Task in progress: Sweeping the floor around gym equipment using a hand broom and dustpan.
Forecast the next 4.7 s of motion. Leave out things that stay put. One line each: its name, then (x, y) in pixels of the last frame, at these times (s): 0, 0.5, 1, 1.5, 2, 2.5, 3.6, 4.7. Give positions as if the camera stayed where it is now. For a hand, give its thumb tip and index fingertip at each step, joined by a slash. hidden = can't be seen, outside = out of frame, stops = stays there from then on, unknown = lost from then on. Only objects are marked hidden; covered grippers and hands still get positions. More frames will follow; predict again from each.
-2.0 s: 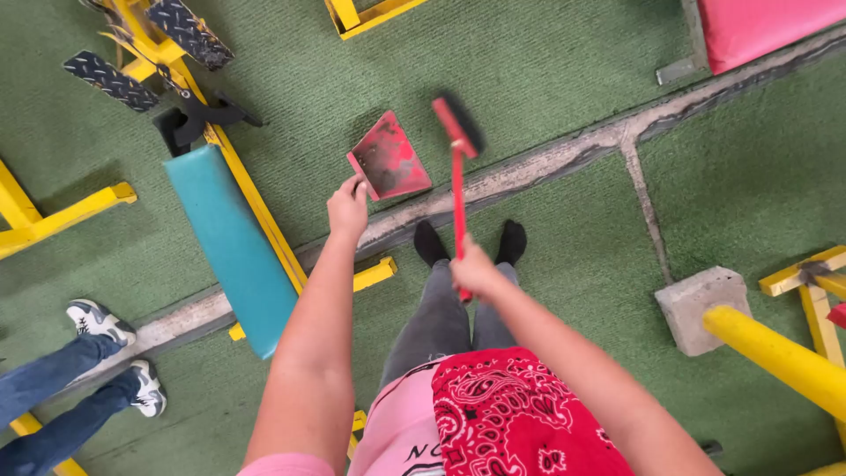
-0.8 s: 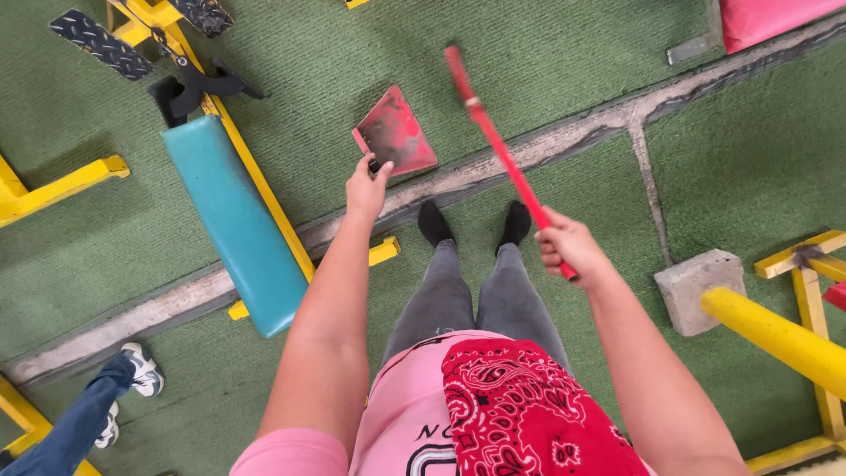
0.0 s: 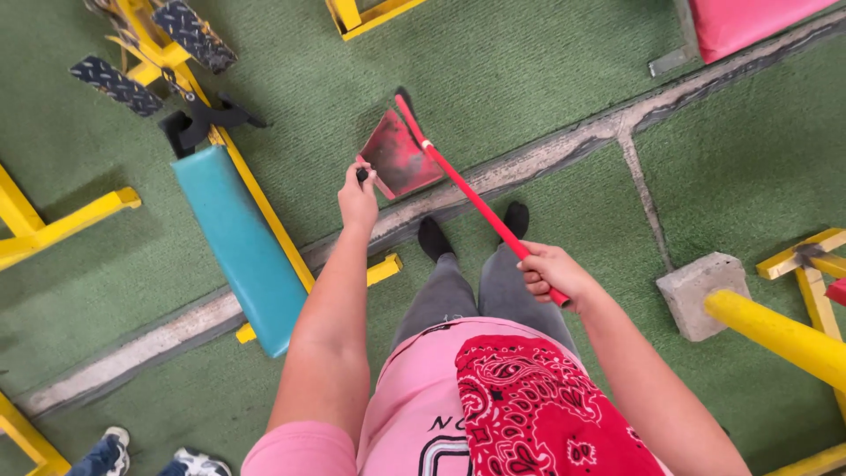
red broom with black bristles: (463, 185) (590, 100) outside (563, 37) (550, 68) (566, 210) (431, 47) (326, 51)
red long-handled dustpan: (399, 159) (472, 100) (509, 17) (477, 44) (453, 159) (476, 283) (358, 169) (246, 26)
left hand: (372, 172)/(366, 166) (430, 120)/(424, 115) (490, 56)/(483, 47) (456, 97)/(444, 95) (449, 213)/(441, 215) (467, 327)/(460, 327) (356, 234)/(349, 237) (240, 62)/(233, 54)
right hand: (520, 267)/(506, 243) (634, 160)/(616, 149) (656, 34)/(650, 30) (682, 61)/(638, 57) (665, 69)/(624, 70) (632, 184)/(649, 179) (496, 13)/(504, 8) (324, 118)/(332, 107)

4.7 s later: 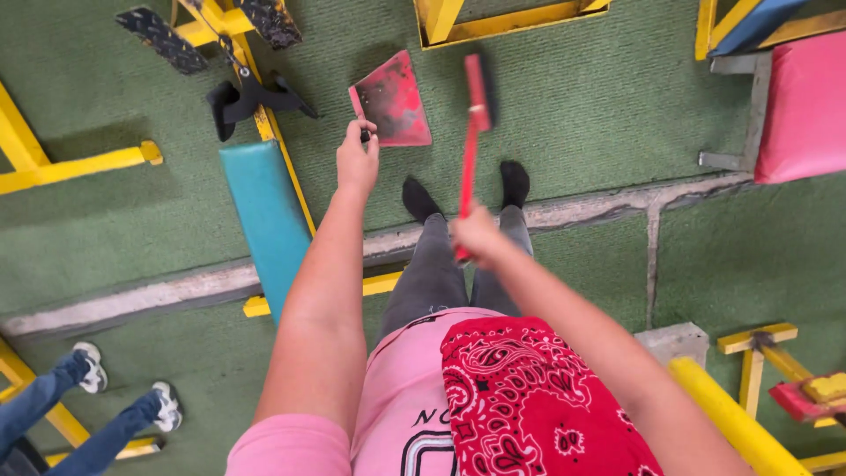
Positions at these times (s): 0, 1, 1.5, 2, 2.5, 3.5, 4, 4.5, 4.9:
red broom with black bristles: (469, 159) (433, 182) (636, 238) (553, 248) (621, 308) (579, 468) outside outside outside
red long-handled dustpan: (390, 103) (394, 114) (467, 157) (523, 184) (547, 207) (603, 315) (592, 369) (597, 445) outside
left hand: (374, 136)/(369, 128) (373, 153)/(370, 147) (419, 174)/(415, 168) (502, 205)/(495, 192) (521, 208)/(519, 200) (593, 289)/(588, 278) (599, 341)/(596, 333) (610, 425)/(608, 419) outside
right hand: (453, 226)/(457, 208) (455, 258)/(445, 230) (656, 313)/(650, 288) (544, 324)/(545, 291) (606, 379)/(603, 358) outside outside outside outside

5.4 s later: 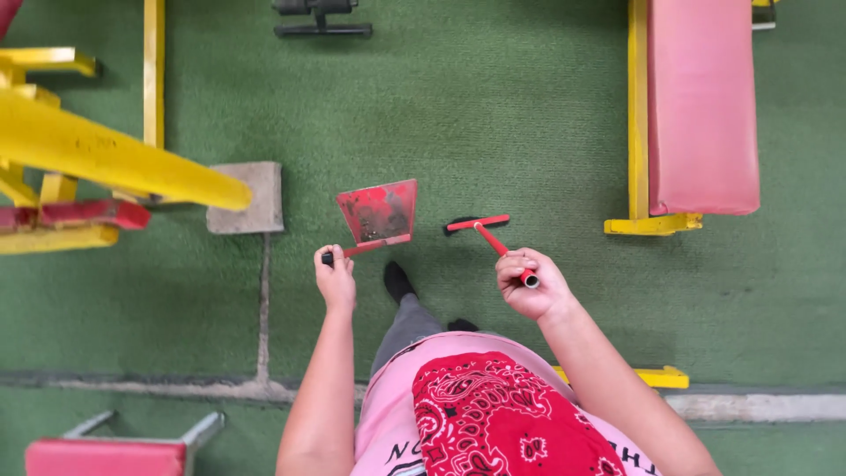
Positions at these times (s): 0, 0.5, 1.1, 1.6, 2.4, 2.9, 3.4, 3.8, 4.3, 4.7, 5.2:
red broom with black bristles: (493, 242) (470, 174) (555, 58) outside outside outside outside outside outside outside outside
red long-handled dustpan: (378, 216) (382, 146) (441, 68) outside outside outside outside outside outside outside outside
left hand: (335, 247)/(335, 249) (332, 163)/(332, 167) (394, 76)/(392, 81) outside outside outside outside outside outside outside outside
right hand: (513, 251)/(524, 255) (496, 198)/(503, 201) (573, 87)/(574, 86) (629, 10)/(619, 10) outside outside outside outside outside outside outside

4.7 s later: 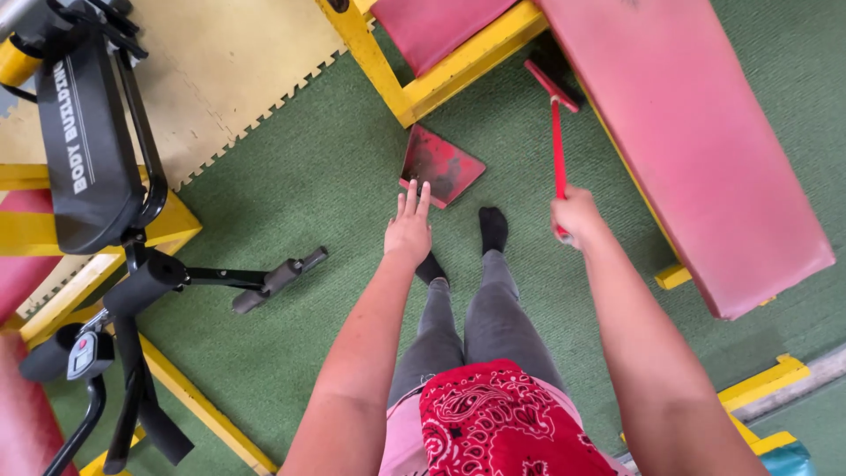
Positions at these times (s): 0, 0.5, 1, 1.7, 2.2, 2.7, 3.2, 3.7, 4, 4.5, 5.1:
red broom with black bristles: (559, 148) (500, 202) (471, 205) (584, 123) (497, 202) (482, 193) (571, 184) (442, 250) (444, 284) (529, 305) (593, 251)
red long-handled dustpan: (439, 167) (429, 169) (430, 166) (438, 160) (434, 166) (428, 172) (407, 185) (399, 195) (396, 221) (426, 291) (475, 364)
left hand: (426, 229)/(425, 183) (426, 229)/(423, 184) (427, 227)/(427, 183) (418, 180)/(417, 175) (425, 191)/(401, 168) (412, 204)/(399, 195) (384, 209)/(378, 201) (386, 225)/(378, 214) (362, 260)/(357, 253) (400, 335)/(392, 330) (454, 410)/(446, 406)
right hand: (553, 209)/(550, 202) (543, 272)/(539, 243) (489, 266)/(490, 241) (587, 184)/(583, 177) (559, 264)/(546, 237) (494, 253)/(494, 233) (592, 241)/(584, 220) (475, 305)/(464, 278) (502, 335)/(502, 331) (570, 320)/(571, 323) (632, 282)/(640, 279)

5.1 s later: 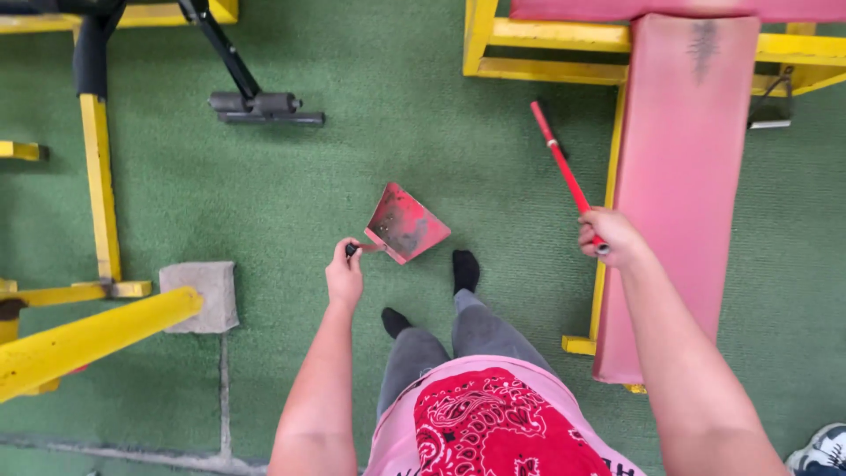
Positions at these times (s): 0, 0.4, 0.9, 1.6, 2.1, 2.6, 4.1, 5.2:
red broom with black bristles: (567, 175) (426, 270) (497, 228) (416, 327) (435, 320) (462, 280) (361, 234) (295, 331)
red long-handled dustpan: (403, 226) (384, 250) (373, 263) (361, 291) (366, 284) (371, 314) (291, 329) (253, 321)
left hand: (358, 250)/(352, 244) (364, 279)/(360, 270) (355, 302)/(344, 285) (353, 323)/(346, 292) (353, 319)/(350, 312) (371, 348)/(366, 343) (273, 368)/(267, 363) (254, 353)/(247, 344)
right hand: (579, 220)/(586, 220) (447, 329)/(443, 308) (511, 279)/(511, 273) (440, 391)/(439, 355) (468, 379)/(468, 347) (481, 334)/(479, 327) (395, 266)/(392, 255) (328, 382)/(326, 350)

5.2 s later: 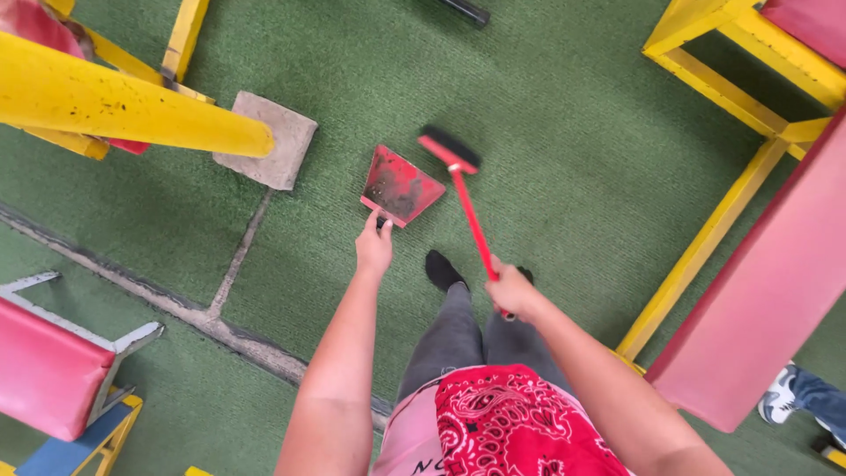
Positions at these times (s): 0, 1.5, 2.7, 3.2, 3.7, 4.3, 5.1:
red broom with black bristles: (471, 217) (464, 193) (411, 205) (358, 224) (555, 150) (614, 158) (391, 249)
red long-handled dustpan: (399, 188) (378, 190) (333, 193) (341, 194) (431, 136) (464, 96) (292, 252)
left hand: (388, 222)/(378, 210) (334, 218)/(329, 207) (319, 226)/(314, 212) (301, 204)/(301, 199) (382, 144)/(378, 138) (403, 132)/(399, 129) (268, 294)/(261, 291)
right hand: (494, 284)/(492, 252) (507, 264)/(497, 238) (401, 266)/(409, 252) (407, 289)/(408, 281) (560, 194)/(560, 189) (628, 164)/(617, 149) (418, 245)/(427, 248)

